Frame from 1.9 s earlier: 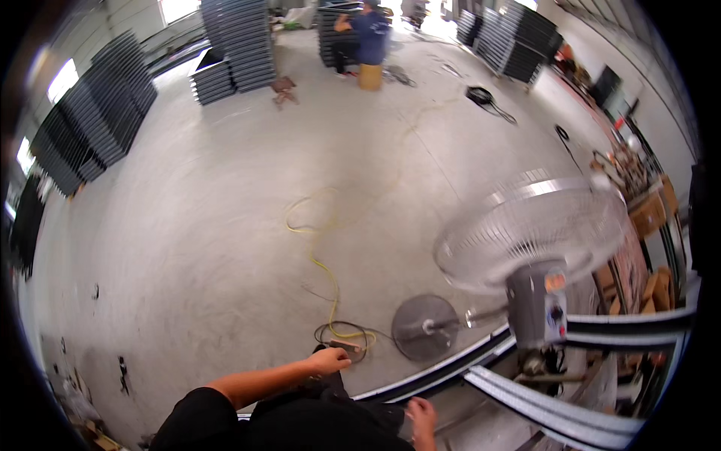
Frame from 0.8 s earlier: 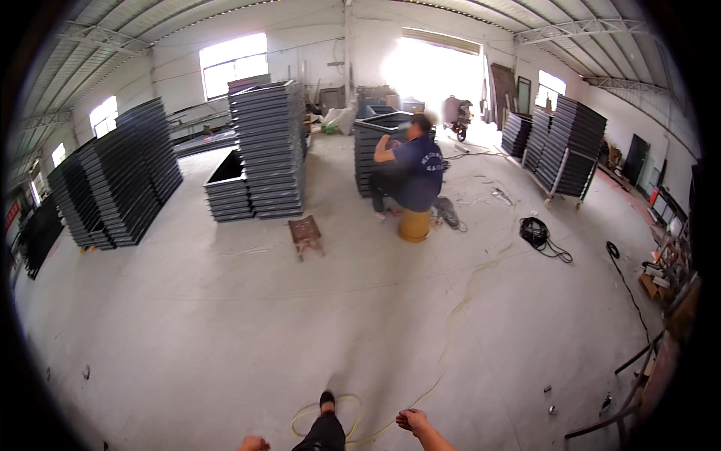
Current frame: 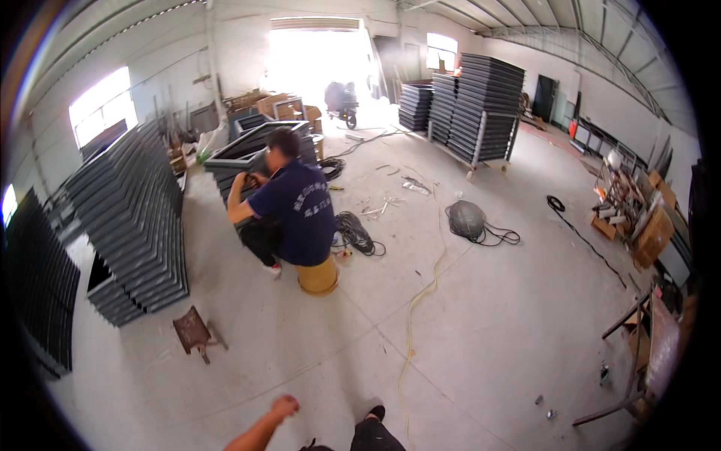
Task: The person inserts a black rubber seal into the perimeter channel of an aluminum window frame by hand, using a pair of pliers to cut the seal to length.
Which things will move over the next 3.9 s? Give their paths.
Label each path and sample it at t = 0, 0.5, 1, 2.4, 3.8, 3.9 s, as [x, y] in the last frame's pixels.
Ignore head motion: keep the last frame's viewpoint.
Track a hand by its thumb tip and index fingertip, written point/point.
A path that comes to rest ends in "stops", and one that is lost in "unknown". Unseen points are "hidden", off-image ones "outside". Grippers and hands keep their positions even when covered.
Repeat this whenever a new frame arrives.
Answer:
left hand: [298, 404]/[298, 406] [407, 285]/[411, 286] [411, 193]/[410, 200] [369, 147]/[366, 149] [304, 133]/[306, 135] [303, 131]/[305, 133]
right hand: outside [416, 294]/[415, 299] [439, 287]/[440, 290] [404, 158]/[404, 159] [304, 124]/[305, 125] [303, 122]/[305, 123]

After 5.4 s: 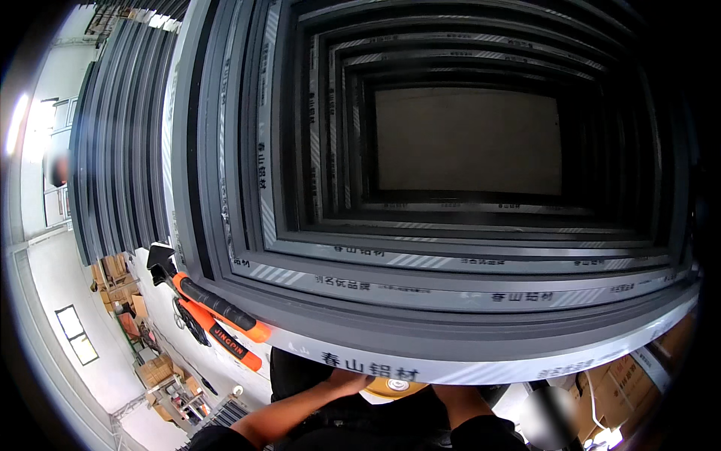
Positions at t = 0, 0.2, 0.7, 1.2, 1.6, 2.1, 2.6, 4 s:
black rubber seal strip: [441, 247] [441, 247] [441, 247] [433, 236] [397, 268] [396, 255] [413, 250] [353, 312]
left hand: [377, 375]/[372, 367] [373, 345]/[369, 338] [387, 303]/[386, 299] [278, 298]/[261, 291] [276, 285]/[256, 277] [284, 281]/[260, 272] [283, 283]/[260, 273] [323, 365]/[323, 354]
right hand: [406, 367]/[407, 354] [411, 369]/[409, 357] [404, 332]/[401, 320] [435, 245]/[435, 250] [411, 248]/[412, 251] [411, 251]/[413, 252] [421, 249]/[423, 249] [342, 341]/[335, 343]

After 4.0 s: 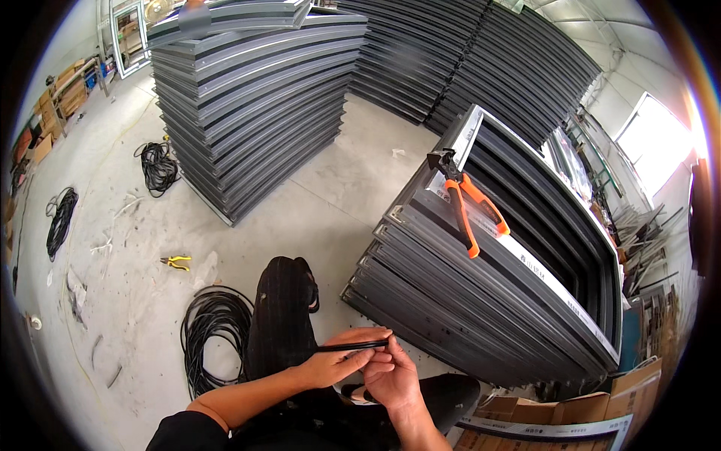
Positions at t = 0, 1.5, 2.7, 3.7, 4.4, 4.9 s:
orange-handled pliers: [464, 197] [386, 383] [434, 405] [567, 283] [396, 440] hidden
black rubber seal strip: [355, 345] [388, 341] [383, 334] [414, 341] [409, 403] [358, 290]
gray aluminum window frame: [530, 220] [530, 220] [530, 220] [566, 241] [515, 230] [515, 230]
left hand: [370, 353]/[384, 337] [364, 364]/[367, 356] [369, 356]/[370, 361] [484, 251]/[474, 248] [379, 391]/[383, 400] [346, 299]/[361, 292]
right hand: [393, 339]/[384, 340] [382, 404]/[390, 378] [434, 415]/[446, 395] [567, 290]/[581, 270] [392, 439]/[409, 425] [365, 376]/[377, 362]

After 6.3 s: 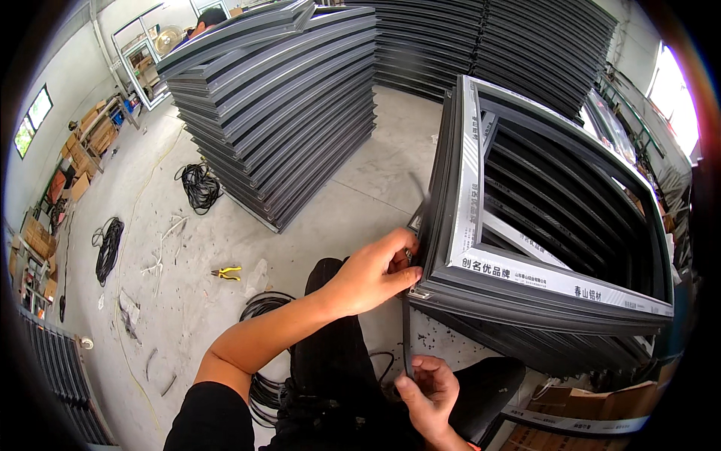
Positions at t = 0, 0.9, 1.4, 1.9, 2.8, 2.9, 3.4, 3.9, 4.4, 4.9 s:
black rubber seal strip: [406, 310] [404, 300] [398, 301] [400, 305] [402, 322] [400, 322] [408, 326] [415, 327] [426, 326] [427, 326]
left hand: [418, 275]/[410, 261] [413, 267]/[412, 255] [410, 266]/[416, 246] [415, 267]/[413, 235] [417, 263]/[419, 281] [420, 248]/[423, 267] [431, 220]/[434, 240] [434, 203]/[439, 224] [425, 251]/[430, 267] [418, 291]/[425, 304]
right hand: [405, 375]/[413, 363] [389, 378]/[398, 371] [382, 376]/[388, 369] [384, 374]/[388, 366] [401, 387]/[405, 377] [399, 388]/[402, 378] [415, 387]/[417, 378] [444, 379]/[455, 358] [477, 347]/[469, 330] [476, 340]/[469, 325]

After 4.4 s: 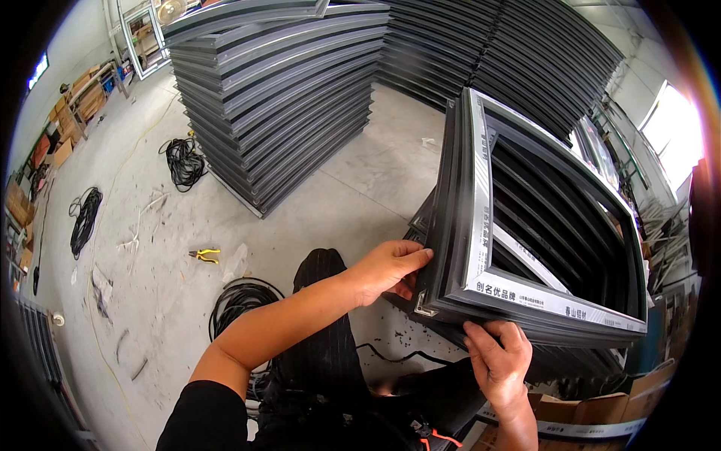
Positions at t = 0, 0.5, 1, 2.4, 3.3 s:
black rubber seal strip: [428, 321] [430, 322] [437, 323] [450, 328] [547, 252]
gray aluminum window frame: [546, 225] [546, 225] [546, 225] [543, 230] [527, 197]
left hand: [431, 250]/[433, 266] [424, 288]/[427, 301] [416, 301]/[419, 320] [435, 315]/[439, 338] [373, 135]/[372, 152]
right hand: [475, 343]/[472, 327] [474, 337]/[472, 321] [475, 335]/[474, 322] [486, 350]/[477, 328] [585, 279]/[592, 278]

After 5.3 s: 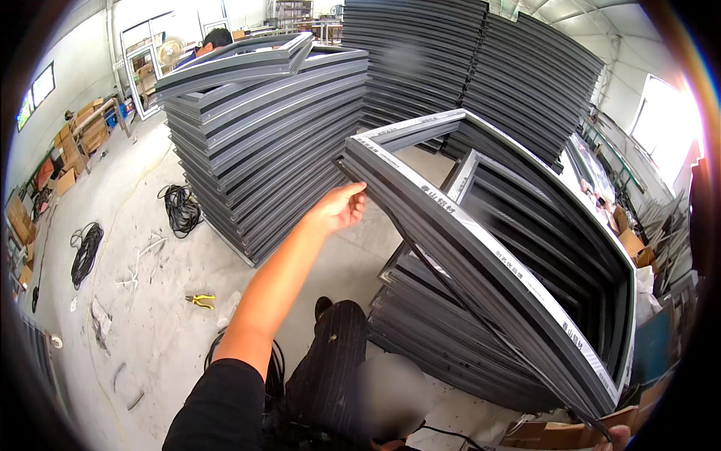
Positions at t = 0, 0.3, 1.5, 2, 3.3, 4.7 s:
black rubber seal strip: [462, 299] [477, 300] [494, 305] [501, 310] [502, 342] [496, 346]
gray aluminum window frame: [507, 231] [508, 233] [510, 238] [515, 240] [519, 244] [523, 250]
left hand: [363, 182]/[359, 190] [370, 188]/[366, 196] [396, 208]/[387, 217] [404, 220]/[393, 226] [414, 229]/[403, 237] [429, 280]/[424, 245]

